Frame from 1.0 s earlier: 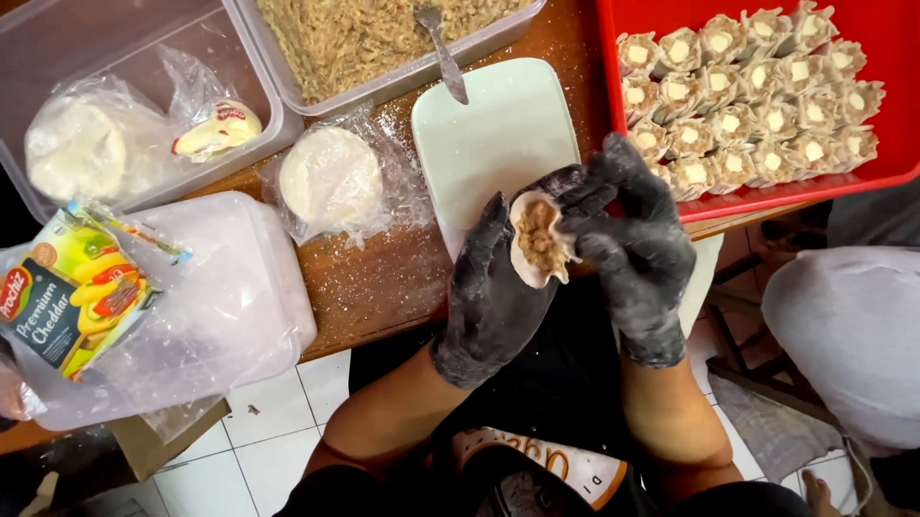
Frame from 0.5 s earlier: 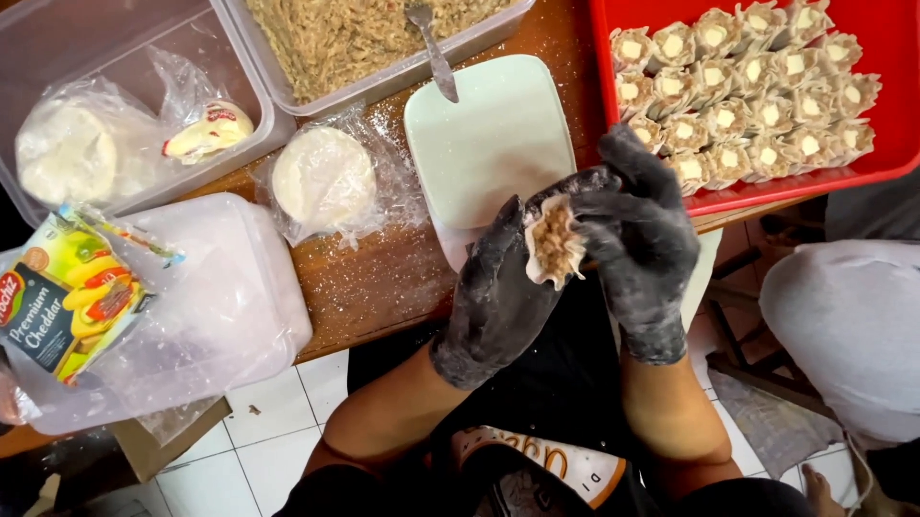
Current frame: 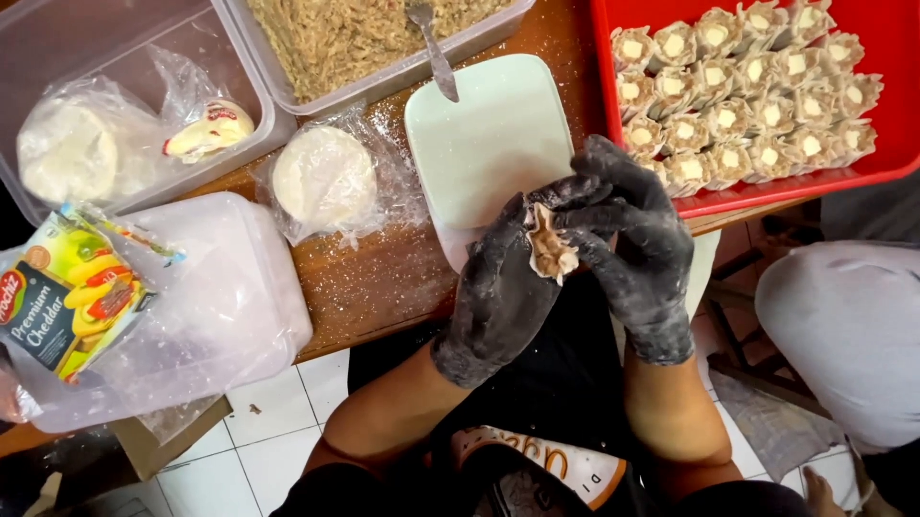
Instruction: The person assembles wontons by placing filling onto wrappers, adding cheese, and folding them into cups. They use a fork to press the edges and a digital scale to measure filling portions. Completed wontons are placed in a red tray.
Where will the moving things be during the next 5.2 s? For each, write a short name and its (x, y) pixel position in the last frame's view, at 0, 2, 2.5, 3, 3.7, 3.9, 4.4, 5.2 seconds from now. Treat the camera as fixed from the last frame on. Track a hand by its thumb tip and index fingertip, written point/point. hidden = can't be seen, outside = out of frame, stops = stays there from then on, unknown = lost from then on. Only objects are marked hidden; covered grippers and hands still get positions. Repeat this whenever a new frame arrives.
open-topped filled wonton: (549, 243) (548, 245) (573, 240) (533, 206) (399, 181) (388, 173) (405, 199) (443, 218)
metal fork: (436, 55) (436, 55) (436, 55) (436, 55) (436, 55) (417, 34) (570, 12) (541, 134)
left hand: (589, 213)/(583, 172) (510, 261)/(521, 202) (537, 242)/(545, 200) (427, 207)/(473, 165) (446, 179)/(422, 154) (447, 168)/(414, 162) (461, 176)/(435, 183) (487, 197)/(465, 191)
right hand: (569, 226)/(576, 209) (562, 227)/(564, 214) (549, 258)/(560, 203) (477, 231)/(483, 185) (486, 94)/(486, 55) (431, 103)/(402, 34) outside/(555, 3) (512, 108)/(509, 146)

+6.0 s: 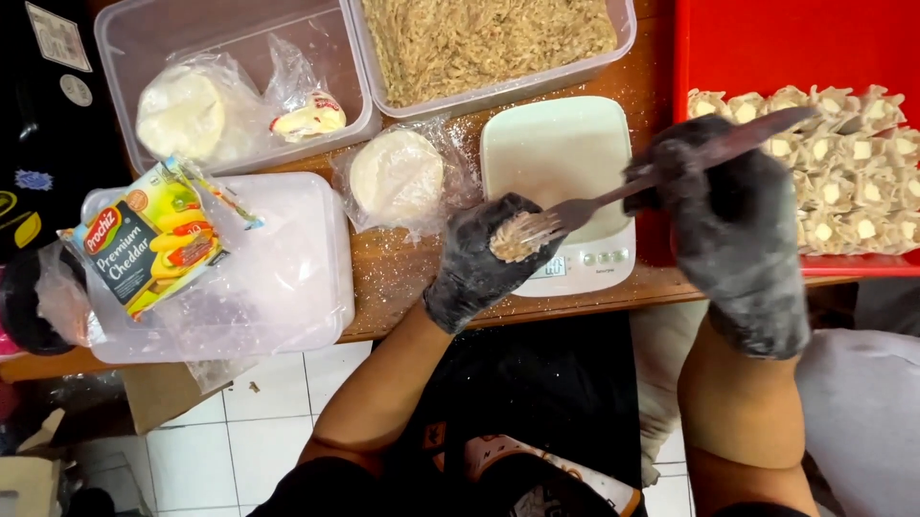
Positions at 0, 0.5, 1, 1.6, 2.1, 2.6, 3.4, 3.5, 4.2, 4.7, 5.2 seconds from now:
open-topped filled wonton: (516, 237) (518, 234) (524, 242) (512, 241) (513, 248) (510, 245) (500, 218) (497, 217) (463, 215) (412, 272) (393, 254)
metal fork: (654, 178) (701, 154) (648, 186) (684, 172) (691, 162) (676, 172) (688, 133) (681, 124) (554, 107) (489, 98) (489, 98)
left hand: (558, 228)/(536, 219) (559, 226)/(544, 206) (565, 241)/(547, 229) (561, 234)/(517, 196) (563, 232)/(520, 225) (561, 226)/(531, 214) (543, 196)/(519, 187) (536, 189)/(519, 194) (497, 200)/(476, 194) (444, 249)/(416, 244) (419, 236)/(387, 217)
right hand: (666, 140)/(639, 162) (748, 110)/(714, 137) (659, 146)/(640, 169) (700, 133)/(671, 150) (728, 126)/(699, 140) (689, 137)/(665, 155) (713, 99)/(686, 110) (678, 102)/(662, 102) (477, 147)/(463, 72) (343, 180)/(327, 172) (312, 142)/(294, 110)

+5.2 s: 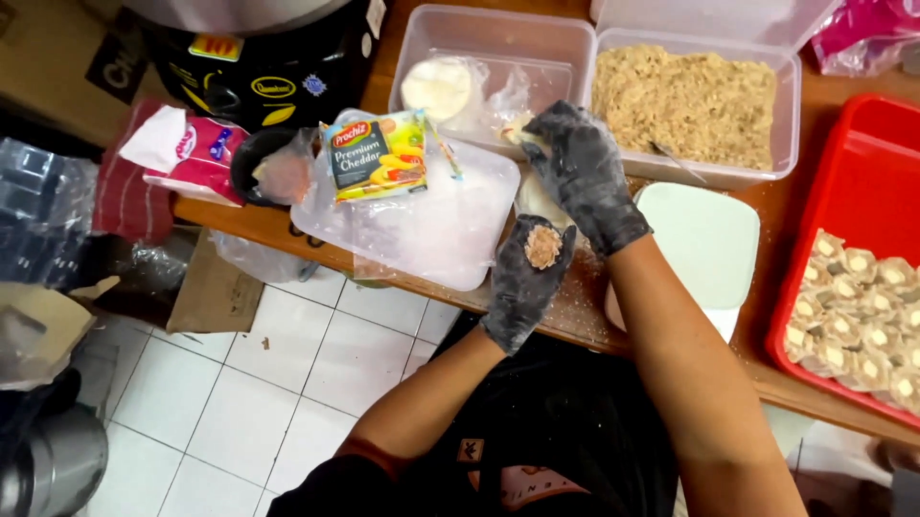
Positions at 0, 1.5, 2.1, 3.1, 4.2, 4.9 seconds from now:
open-topped filled wonton: (542, 247) (679, 330) (680, 268) (720, 330) (728, 330) (724, 336)
small mayonnaise pouch: (523, 132) (743, 335) (745, 357) (791, 370) (787, 364) (782, 370)
left hand: (568, 242)/(554, 217) (706, 329)/(693, 300) (727, 298)/(713, 248) (739, 333)/(732, 311) (756, 331)/(739, 310) (748, 337)/(732, 323)
right hand: (521, 144)/(524, 117) (784, 320)/(799, 308) (743, 338)/(773, 325) (770, 349)/(793, 331) (787, 351)/(787, 333) (777, 363)/(786, 343)

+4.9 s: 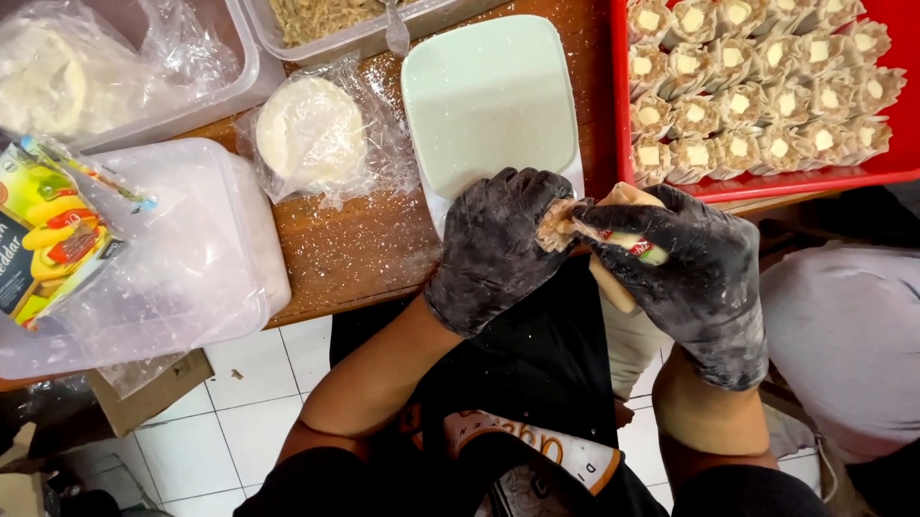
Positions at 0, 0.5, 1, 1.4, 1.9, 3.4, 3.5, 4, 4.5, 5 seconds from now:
open-topped filled wonton: (556, 225) (557, 226) (551, 252) (475, 209) (321, 251) (23, 304) (26, 302) (2, 297) (85, 254) (97, 228)
small mayonnaise pouch: (625, 241) (636, 236) (665, 228) (623, 144) (266, 128) (203, 57) stops
Prochiz cheddar cheese packet: (40, 234) (40, 234) (40, 234) (40, 234) (40, 234) (18, 227) (31, 227) (38, 220) (160, 244) (186, 227)
left hand: (582, 213)/(559, 204) (585, 219)/(559, 219) (589, 274)/(571, 224) (518, 226)/(489, 171) (359, 227)/(340, 232) (34, 274)/outside (27, 267)/outside (41, 267)/outside (120, 229)/(53, 208) (135, 207)/(71, 188)
right hand: (614, 242)/(616, 210) (593, 244)/(590, 217) (614, 236)/(605, 225) (551, 196)/(571, 130) (223, 165)/(137, 100) (84, 233)/(48, 206) (76, 224)/(60, 195) outside (211, 249)/(187, 234) (218, 223)/(144, 211)

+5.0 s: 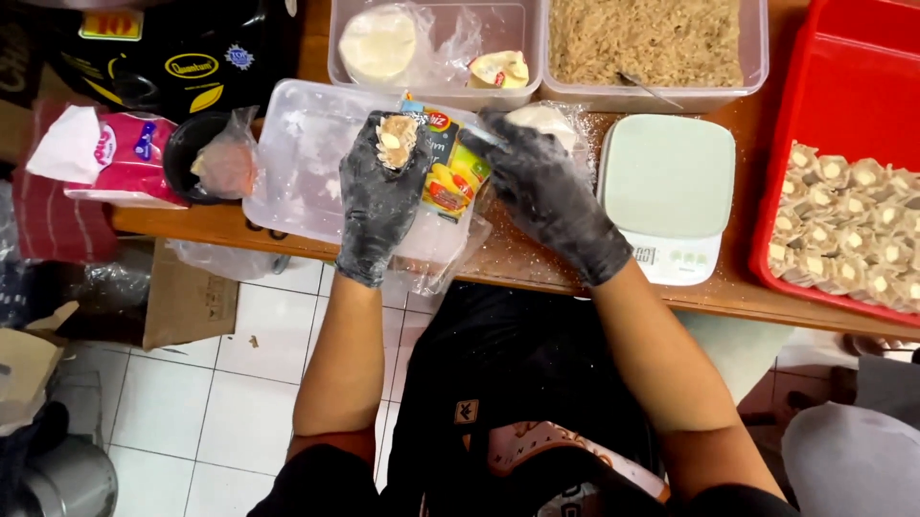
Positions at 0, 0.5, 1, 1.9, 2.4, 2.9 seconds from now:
open-topped filled wonton: (395, 141) (384, 139) (551, 249) (776, 265) (786, 364) (793, 372)
left hand: (433, 137)/(394, 110) (430, 136)/(399, 104) (567, 250)/(596, 241) (797, 318)/(805, 284) (714, 320)/(751, 325) (727, 382)/(762, 340)
right hand: (490, 166)/(460, 138) (540, 206)/(542, 155) (772, 434)/(734, 389) (843, 330)/(899, 294) (799, 367)/(888, 325) (805, 386)/(841, 352)

